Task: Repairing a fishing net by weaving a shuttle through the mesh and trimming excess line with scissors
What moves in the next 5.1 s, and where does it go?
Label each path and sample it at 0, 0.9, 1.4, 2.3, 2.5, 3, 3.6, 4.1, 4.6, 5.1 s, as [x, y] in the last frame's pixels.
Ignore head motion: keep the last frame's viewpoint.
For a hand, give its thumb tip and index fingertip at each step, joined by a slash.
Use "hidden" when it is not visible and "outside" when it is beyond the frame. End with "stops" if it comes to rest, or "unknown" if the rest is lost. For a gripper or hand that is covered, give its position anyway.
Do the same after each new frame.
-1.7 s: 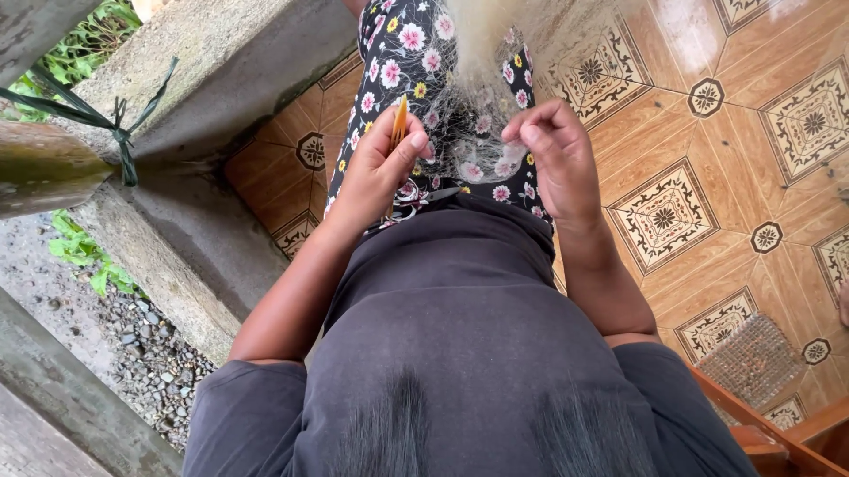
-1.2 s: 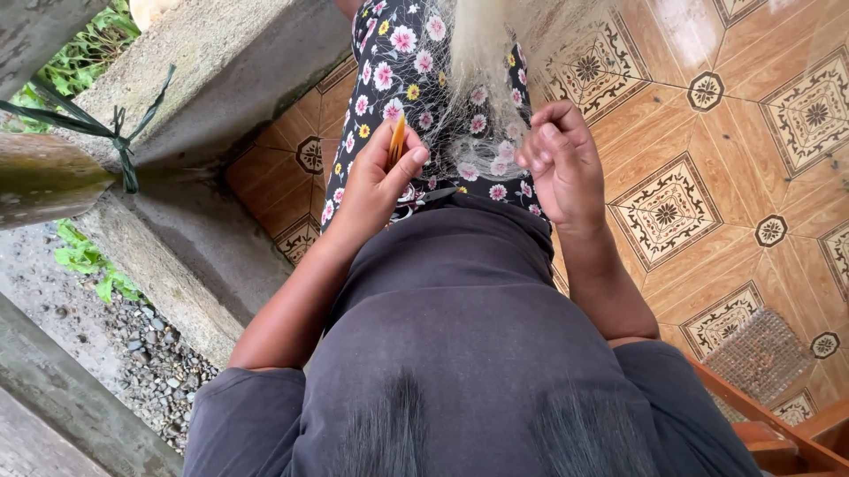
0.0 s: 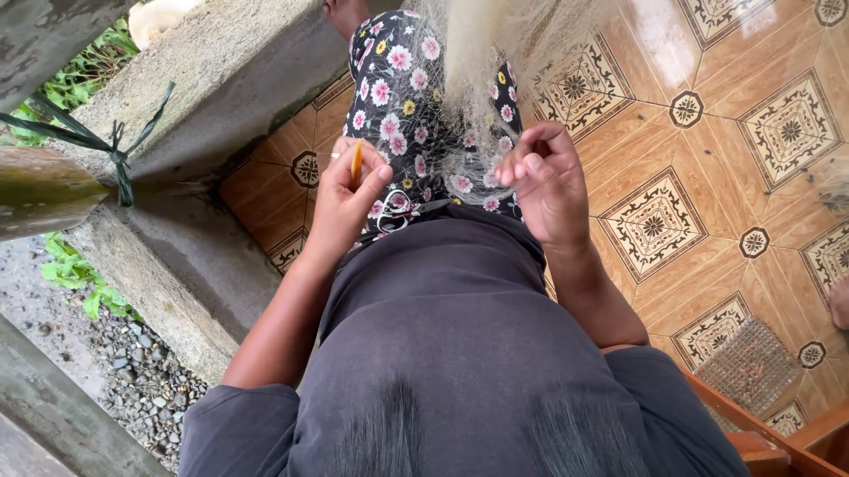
orange netting shuttle: [356, 168] [353, 181] [372, 181] [397, 170] [401, 170] [404, 175] [408, 176] [408, 177] [395, 179] [362, 190]
whitish nylon fishing net: [471, 93] [465, 103] [472, 106] [478, 106] [481, 106] [484, 107] [482, 109] stops
left hand: [391, 169]/[383, 180] [388, 171]/[384, 158] [407, 167]/[410, 174] [425, 154]/[429, 160] [428, 152]/[430, 158] [429, 157]/[432, 163] [433, 161]/[435, 166] [435, 161]/[437, 168] [424, 162]/[426, 169] [390, 170]/[394, 177]
right hand: [525, 156]/[528, 136] [489, 161]/[488, 162] [519, 151]/[523, 142] [519, 145]/[522, 147] [515, 150]/[517, 150] [510, 157]/[513, 159] [517, 159]/[543, 151] [520, 146]/[540, 140] [520, 160]/[543, 152] [497, 173]/[517, 167]

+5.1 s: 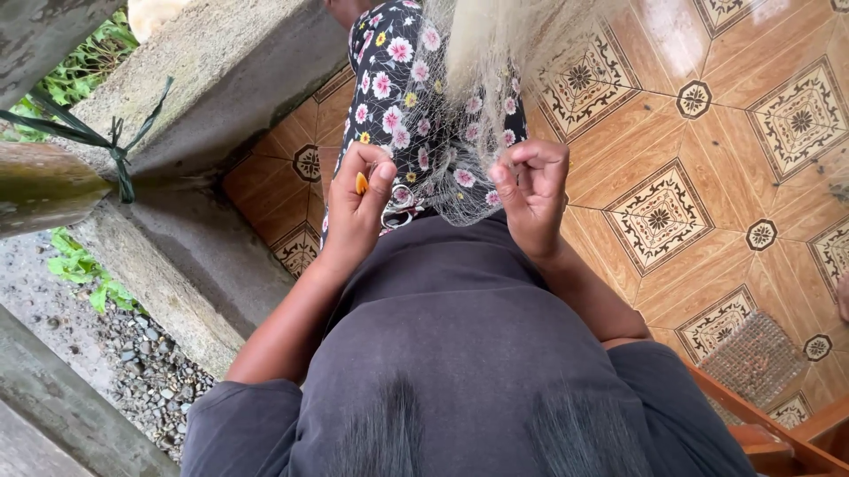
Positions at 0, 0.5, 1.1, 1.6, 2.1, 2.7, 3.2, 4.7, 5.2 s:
orange netting shuttle: [361, 184] [383, 177] [410, 173] [419, 177] [427, 188] [430, 187] [408, 168] [458, 186] [470, 189]
whitish nylon fishing net: [478, 102] [473, 100] [483, 98] [484, 98] [487, 99] [488, 98] [489, 84] [502, 77] [503, 74]
left hand: [389, 164]/[393, 171] [411, 156]/[416, 164] [438, 157]/[440, 163] [447, 160]/[448, 165] [459, 170]/[461, 173] [461, 169]/[460, 174] [446, 161]/[430, 121] [465, 193]/[465, 182] [489, 196]/[483, 182]
right hand: [499, 166]/[519, 160] [511, 158]/[524, 159] [526, 152]/[505, 176] [495, 161]/[478, 173] [492, 178]/[462, 149] [465, 186]/[467, 171] [481, 177]/[484, 168] [493, 188]/[501, 184] [491, 194]/[499, 191]

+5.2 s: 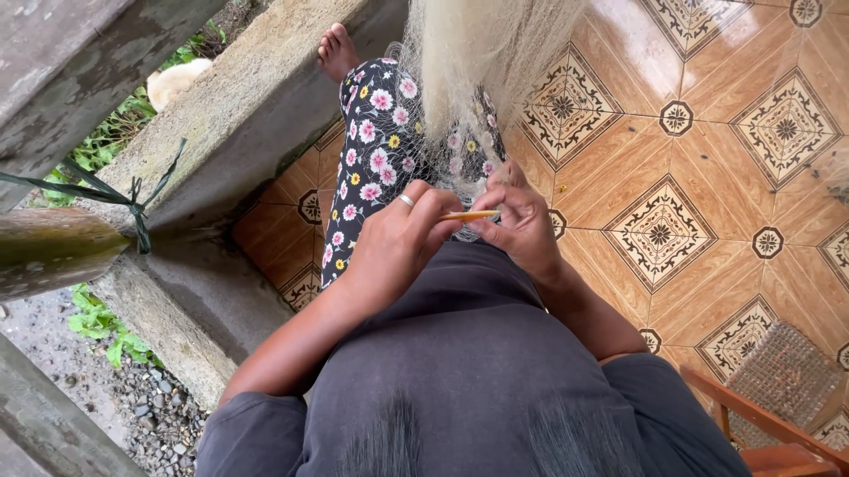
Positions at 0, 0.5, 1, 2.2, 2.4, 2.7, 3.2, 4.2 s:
orange netting shuttle: [444, 217] [441, 216] [486, 288] [443, 250] [428, 241] [415, 237] [421, 279] [418, 261]
whitish nylon fishing net: [467, 115] [461, 113] [448, 113] [451, 115] stops
left hand: [462, 222]/[455, 210] [474, 218]/[486, 202] [505, 322]/[519, 316] [446, 257]/[465, 251] [427, 247]/[448, 240] [439, 247]/[431, 222] [455, 271]/[450, 269] [443, 267]/[436, 262]
right hand: [468, 221]/[476, 218] [449, 234]/[463, 220] [441, 208]/[443, 201] [459, 209]/[458, 203] [464, 205]/[466, 201] [462, 202]/[464, 196] stops

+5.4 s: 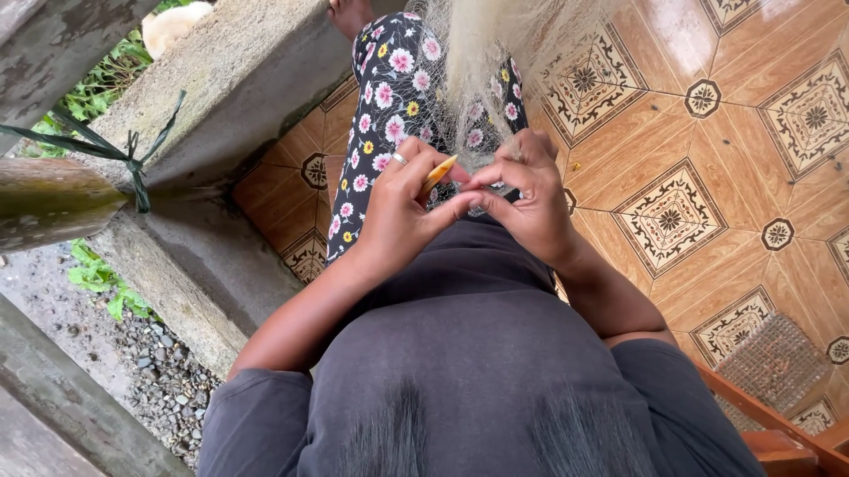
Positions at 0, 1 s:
left hand: [480, 195]/[463, 175] [463, 179]/[454, 178]

